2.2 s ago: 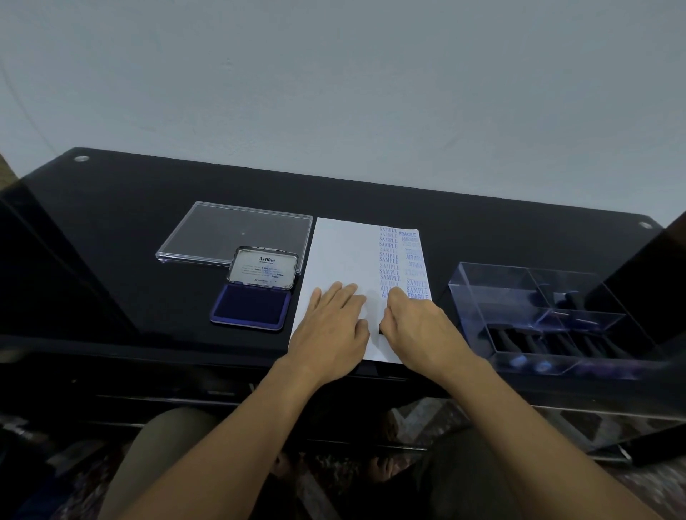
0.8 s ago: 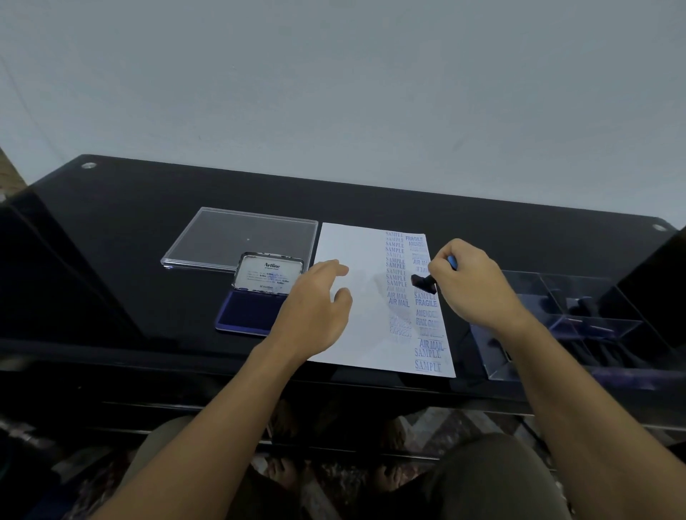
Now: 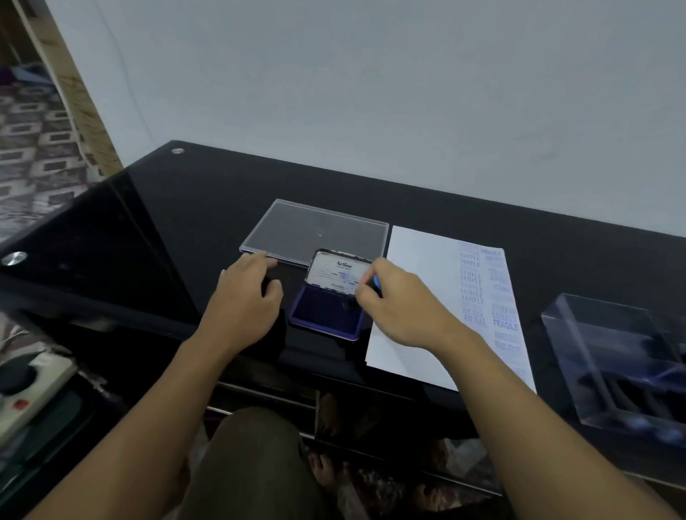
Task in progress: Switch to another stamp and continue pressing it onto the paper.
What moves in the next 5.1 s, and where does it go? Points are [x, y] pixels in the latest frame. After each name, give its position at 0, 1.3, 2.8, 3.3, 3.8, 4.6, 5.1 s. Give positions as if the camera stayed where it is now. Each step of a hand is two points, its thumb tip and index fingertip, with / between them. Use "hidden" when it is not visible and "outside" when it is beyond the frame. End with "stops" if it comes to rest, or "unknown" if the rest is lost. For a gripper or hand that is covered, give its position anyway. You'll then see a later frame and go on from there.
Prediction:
black rubber stamp with light blue cap: [374, 285] hidden hidden hidden [356, 257] [493, 338] [486, 361]
left hand: [273, 279]/[275, 259] [271, 289]/[268, 272] [270, 290]/[268, 272] [270, 291]/[268, 273] [269, 283]/[270, 265] [436, 322]/[441, 296] [439, 343]/[442, 316]
right hand: [361, 283]/[362, 289] [304, 286]/[311, 287] [305, 285]/[309, 285] [304, 285]/[309, 285] [357, 243]/[363, 252] [495, 323]/[503, 335] [484, 349]/[497, 358]

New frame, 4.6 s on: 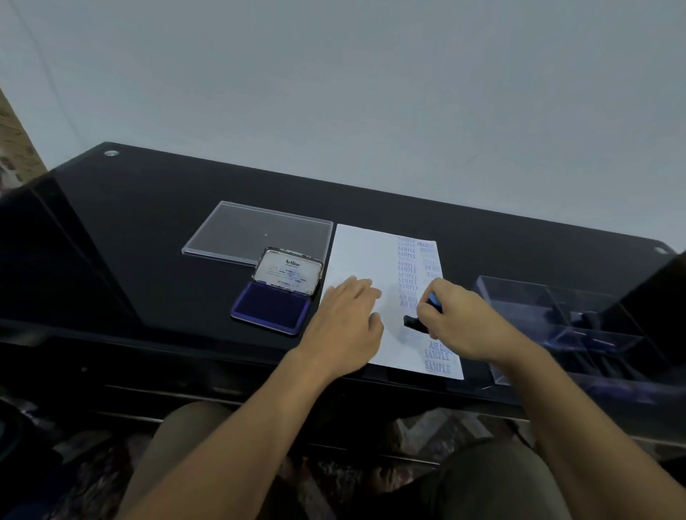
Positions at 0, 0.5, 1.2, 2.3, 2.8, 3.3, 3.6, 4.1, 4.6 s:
black rubber stamp with light blue cap: [421, 317] [417, 339] [406, 343] [403, 344] hidden hidden hidden [452, 306] [459, 308]
left hand: [373, 308]/[378, 284] [378, 327]/[381, 303] [378, 327]/[381, 302] [378, 327]/[381, 303] [378, 327]/[381, 303] [378, 326]/[381, 302] [378, 327]/[381, 303] [377, 326]/[381, 302] [372, 325]/[381, 300]
right hand: [422, 304]/[430, 314] [416, 328]/[426, 335] [409, 332]/[421, 338] [407, 329]/[418, 334] [409, 333]/[422, 338] [408, 330]/[419, 334] [409, 329]/[421, 336] [458, 287]/[458, 299] [466, 288]/[466, 304]

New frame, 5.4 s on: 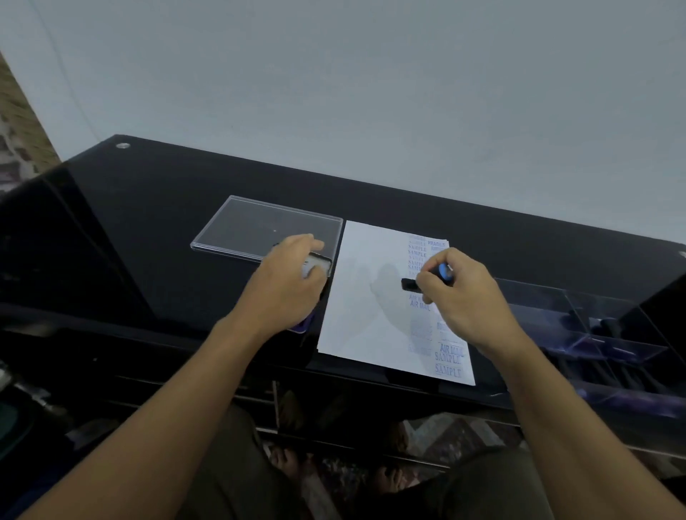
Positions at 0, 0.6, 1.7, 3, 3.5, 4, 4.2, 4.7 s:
black rubber stamp with light blue cap: [422, 281] [277, 270] hidden hidden hidden hidden hidden [295, 279]
left hand: [314, 262]/[322, 241] [214, 287]/[210, 267] [214, 291]/[210, 271] [213, 290]/[209, 270] [213, 290]/[209, 270] [213, 290]/[209, 270] [212, 289]/[209, 268] [216, 279]/[215, 257]
right hand: [425, 273]/[424, 276] [273, 272]/[279, 276] [252, 283]/[257, 280] [278, 274]/[283, 276] [279, 284]/[286, 286] [281, 286]/[284, 285] [284, 287]/[286, 285] [286, 274]/[296, 280]

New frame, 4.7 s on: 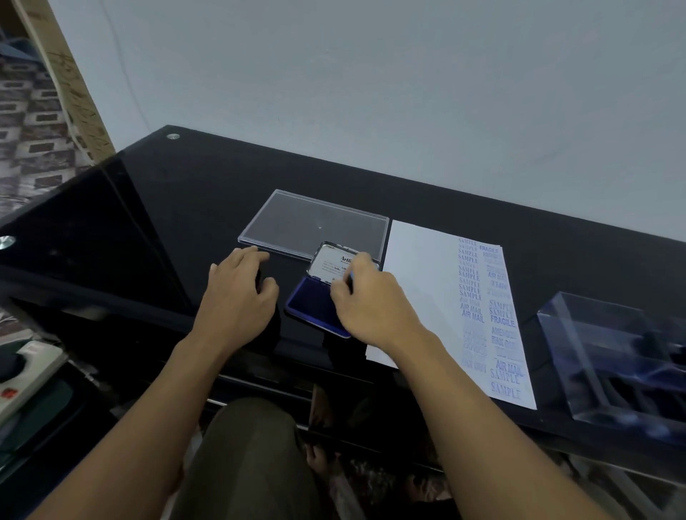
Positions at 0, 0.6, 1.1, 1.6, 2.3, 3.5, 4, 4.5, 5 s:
black rubber stamp with light blue cap: [348, 282] [491, 347] [480, 365] [471, 367] stops
left hand: [267, 276]/[266, 253] [436, 300]/[442, 281] [437, 331]/[442, 305] [436, 337]/[442, 311] stops
right hand: [340, 277]/[349, 283] [488, 327]/[500, 343] [483, 348]/[494, 363] [476, 350]/[490, 363] stops

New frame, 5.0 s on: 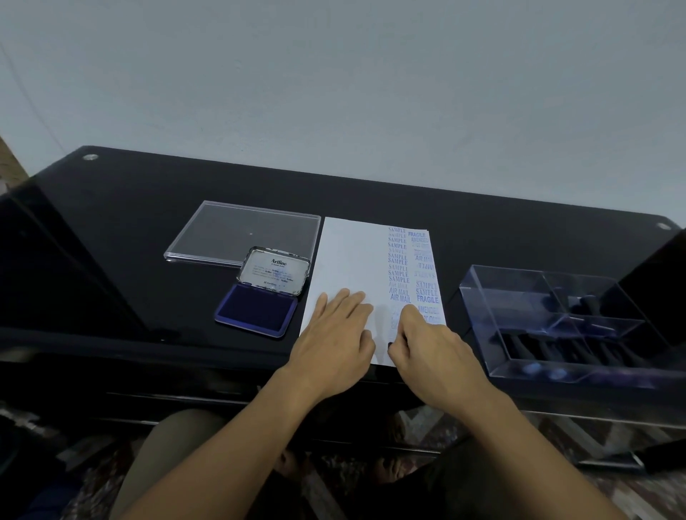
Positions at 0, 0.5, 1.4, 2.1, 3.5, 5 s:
black rubber stamp with light blue cap: [392, 347] [458, 296] [513, 330] [492, 352] stops
black rubber stamp with dark blue cap: [583, 306] [583, 306] [583, 306] [583, 306] [587, 294] [288, 262]
left hand: [365, 326]/[371, 299] [365, 315]/[374, 291] [429, 306]/[433, 285] [449, 306]/[454, 284] [534, 284]/[524, 258] [197, 271]/[194, 254]
right hand: [397, 329]/[410, 338] [457, 287]/[456, 295] [511, 332]/[510, 322] [543, 318]/[532, 324] [575, 271]/[594, 289] [284, 239]/[292, 253]

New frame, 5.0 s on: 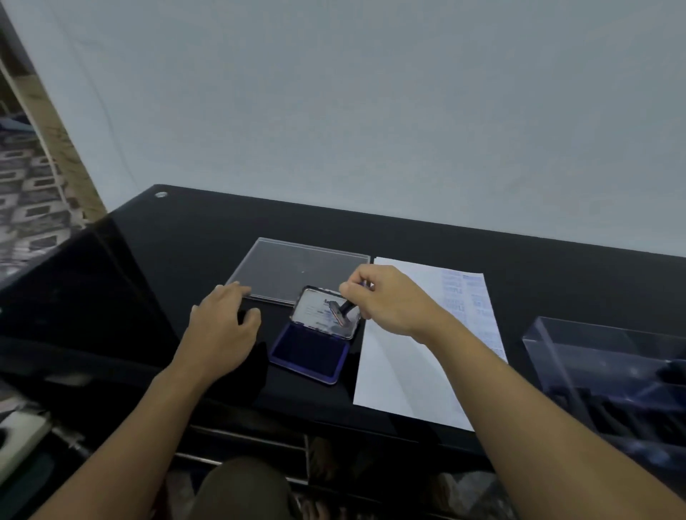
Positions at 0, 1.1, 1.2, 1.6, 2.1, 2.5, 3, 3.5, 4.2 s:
black rubber stamp with dark blue cap: [345, 307] hidden hidden hidden hidden hidden [370, 295] [454, 265] [435, 261]
left hand: [253, 309]/[250, 292] [248, 327]/[243, 306] [248, 327]/[243, 307] [249, 327]/[244, 309] [249, 328]/[244, 309] [248, 324]/[245, 309] [292, 290]/[289, 270] [386, 259]/[383, 244] [403, 262]/[404, 252]
right hand: [342, 284]/[350, 298] [282, 309]/[297, 315] [282, 312]/[296, 315] [284, 313]/[296, 316] [282, 317]/[294, 317] [288, 302]/[303, 311] [363, 275]/[378, 291] [450, 244]/[465, 258] [433, 248]/[439, 259]

